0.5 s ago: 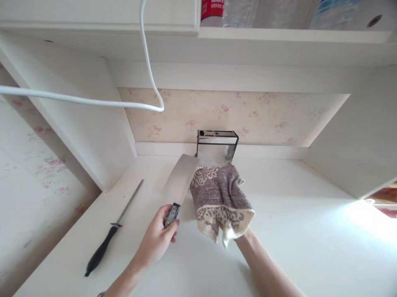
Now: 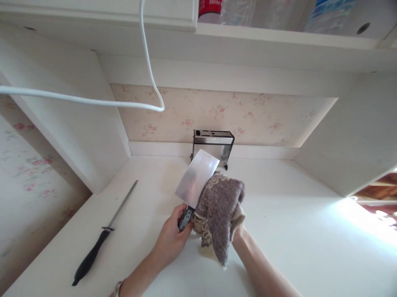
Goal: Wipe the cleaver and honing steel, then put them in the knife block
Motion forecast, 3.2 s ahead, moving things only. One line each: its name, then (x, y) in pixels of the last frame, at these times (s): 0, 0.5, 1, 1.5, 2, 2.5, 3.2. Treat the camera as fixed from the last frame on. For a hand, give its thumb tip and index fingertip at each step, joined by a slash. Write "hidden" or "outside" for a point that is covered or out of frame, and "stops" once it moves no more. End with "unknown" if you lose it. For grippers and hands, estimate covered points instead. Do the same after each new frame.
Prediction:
gray-brown patterned towel: (219, 213) (197, 221) (217, 206) (247, 198) (227, 214) (199, 236) (218, 210)
cleaver with dark handle: (195, 183) (194, 208) (192, 239) (209, 213) (178, 184) (202, 191) (192, 222)
right hand: (227, 198)/(217, 200) (203, 214)/(203, 199) (229, 193)/(225, 191) (264, 188)/(258, 183) unknown

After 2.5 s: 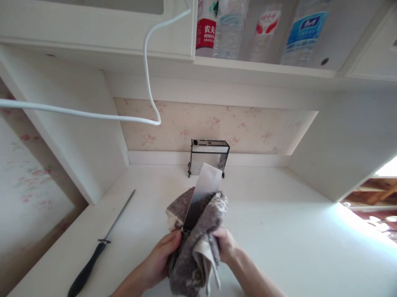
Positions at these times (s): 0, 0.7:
gray-brown patterned towel: (198, 243) (216, 217)
cleaver with dark handle: (200, 198) (192, 229)
left hand: (185, 236)/(193, 237) (187, 234)/(187, 250)
right hand: (208, 227)/(200, 220) (223, 203)/(222, 196)

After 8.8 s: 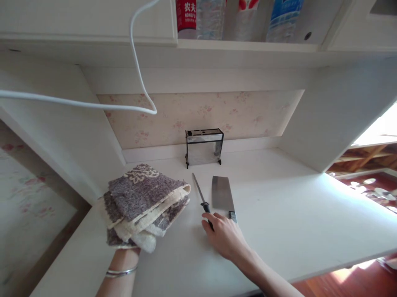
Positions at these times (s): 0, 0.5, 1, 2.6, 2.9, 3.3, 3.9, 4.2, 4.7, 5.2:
gray-brown patterned towel: hidden hidden (224, 198) (271, 197) stops
cleaver with dark handle: (223, 198) (223, 198) (223, 198) (224, 199) (225, 185) (223, 156) (221, 115) (223, 116) (221, 119) (218, 123)
right hand: (207, 221)/(203, 217) (198, 213)/(197, 199) (236, 178)/(232, 176) (243, 225)/(232, 228) (239, 207)/(235, 202) unknown

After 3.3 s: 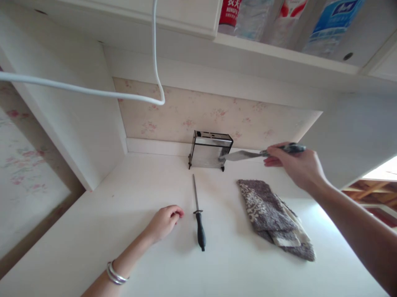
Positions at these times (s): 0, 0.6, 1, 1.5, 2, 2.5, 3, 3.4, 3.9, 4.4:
cleaver with dark handle: (232, 164) (237, 121) (238, 122) (234, 125) (230, 128) stops
black-handled honing steel: (198, 213) (198, 213) (198, 213) (198, 213) (198, 213) (198, 213) (201, 208) (217, 122) (215, 103) (220, 102)
left hand: (178, 214)/(184, 217) (177, 214)/(183, 217) (177, 213)/(183, 217) (177, 212)/(183, 217) (177, 212)/(183, 216) (182, 213)/(189, 212) (208, 213)/(210, 222) (227, 116)/(220, 111) (220, 95)/(217, 90) (225, 97)/(223, 93)

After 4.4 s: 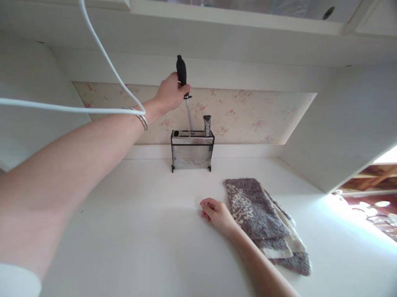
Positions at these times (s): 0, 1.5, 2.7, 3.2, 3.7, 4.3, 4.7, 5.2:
steel knife block with black frame: (192, 150) (192, 150) (196, 151) (232, 151) (241, 155) (233, 159) stops
cleaver with dark handle: (207, 127) (207, 127) (212, 126) (250, 124) (262, 131) (254, 134) stops
black-handled honing steel: (187, 97) (193, 129) (196, 127) (232, 127) (243, 131) (237, 135) stops
left hand: (190, 89)/(187, 85) (187, 120)/(182, 120) (176, 140)/(184, 140) (213, 142)/(217, 140) (224, 151)/(225, 147) (168, 212)/(169, 222) (153, 216)/(155, 229) (154, 219)/(155, 230)
right hand: (203, 205)/(200, 208) (202, 206)/(199, 210) (220, 129)/(214, 136) (257, 129)/(254, 134) (265, 141)/(264, 141) (171, 210)/(172, 224) (148, 218)/(152, 228) (149, 222)/(152, 232)

